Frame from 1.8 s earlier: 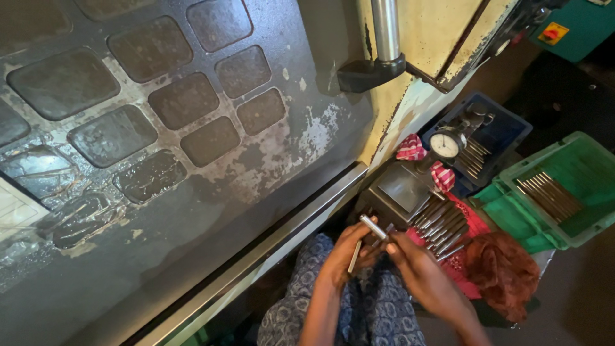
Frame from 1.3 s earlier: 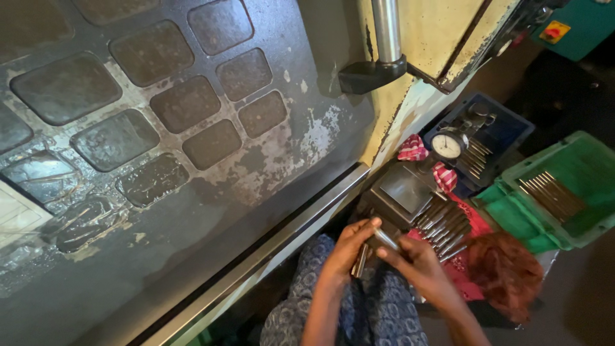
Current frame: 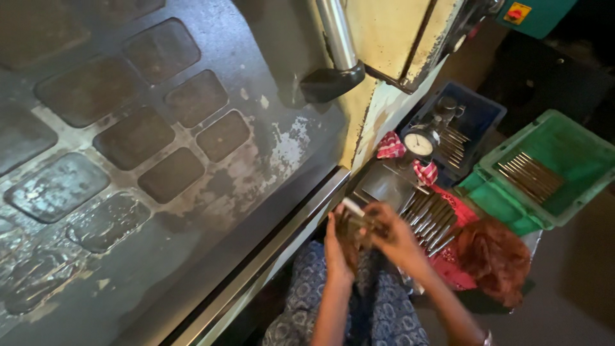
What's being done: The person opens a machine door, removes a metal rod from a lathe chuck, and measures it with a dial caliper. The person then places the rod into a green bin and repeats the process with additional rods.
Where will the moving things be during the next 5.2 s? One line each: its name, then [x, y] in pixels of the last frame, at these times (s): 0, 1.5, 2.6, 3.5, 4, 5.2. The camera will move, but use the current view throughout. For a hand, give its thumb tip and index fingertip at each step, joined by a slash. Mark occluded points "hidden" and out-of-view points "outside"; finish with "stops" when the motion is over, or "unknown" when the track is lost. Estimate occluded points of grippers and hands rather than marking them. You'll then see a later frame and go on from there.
shiny machined metal rod: [363, 215] [452, 150] hidden hidden hidden hidden
plain steel rod: hidden hidden [436, 236] [417, 245] [421, 247] [355, 40]
left hand: [328, 216]/[344, 207] [334, 212]/[342, 209] [352, 218]/[357, 215] [413, 243]/[415, 227] [378, 240]/[383, 228] [206, 57]/[148, 1]
right hand: [364, 234]/[364, 209] [440, 150]/[445, 143] [439, 213]/[442, 208] [425, 236]/[423, 232] [428, 244]/[409, 230] [337, 17]/outside

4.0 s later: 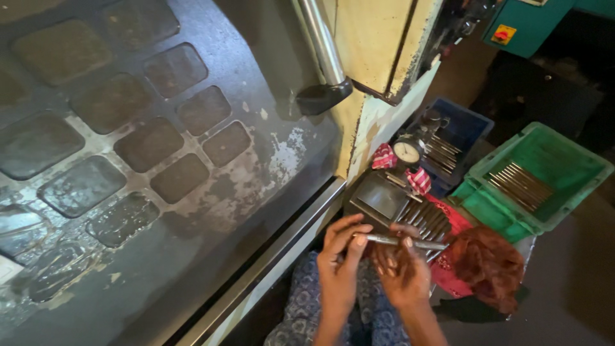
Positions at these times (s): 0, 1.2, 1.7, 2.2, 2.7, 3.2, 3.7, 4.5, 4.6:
plain steel rod: [404, 242] [330, 58] [352, 59] [349, 60] [349, 60] [349, 60] [353, 59] stops
left hand: [362, 236]/[367, 226] [199, 77]/[149, 33] [197, 73]/[149, 35] [223, 86]/[174, 42] [227, 90]/[183, 46] [225, 87]/[182, 46] [217, 82]/[185, 42] stops
right hand: [411, 240]/[393, 228] [313, 38]/[329, 4] [308, 56]/[313, 35] [302, 52]/[310, 40] [306, 53]/[311, 41] [306, 55]/[311, 49] [308, 51]/[315, 44] stops

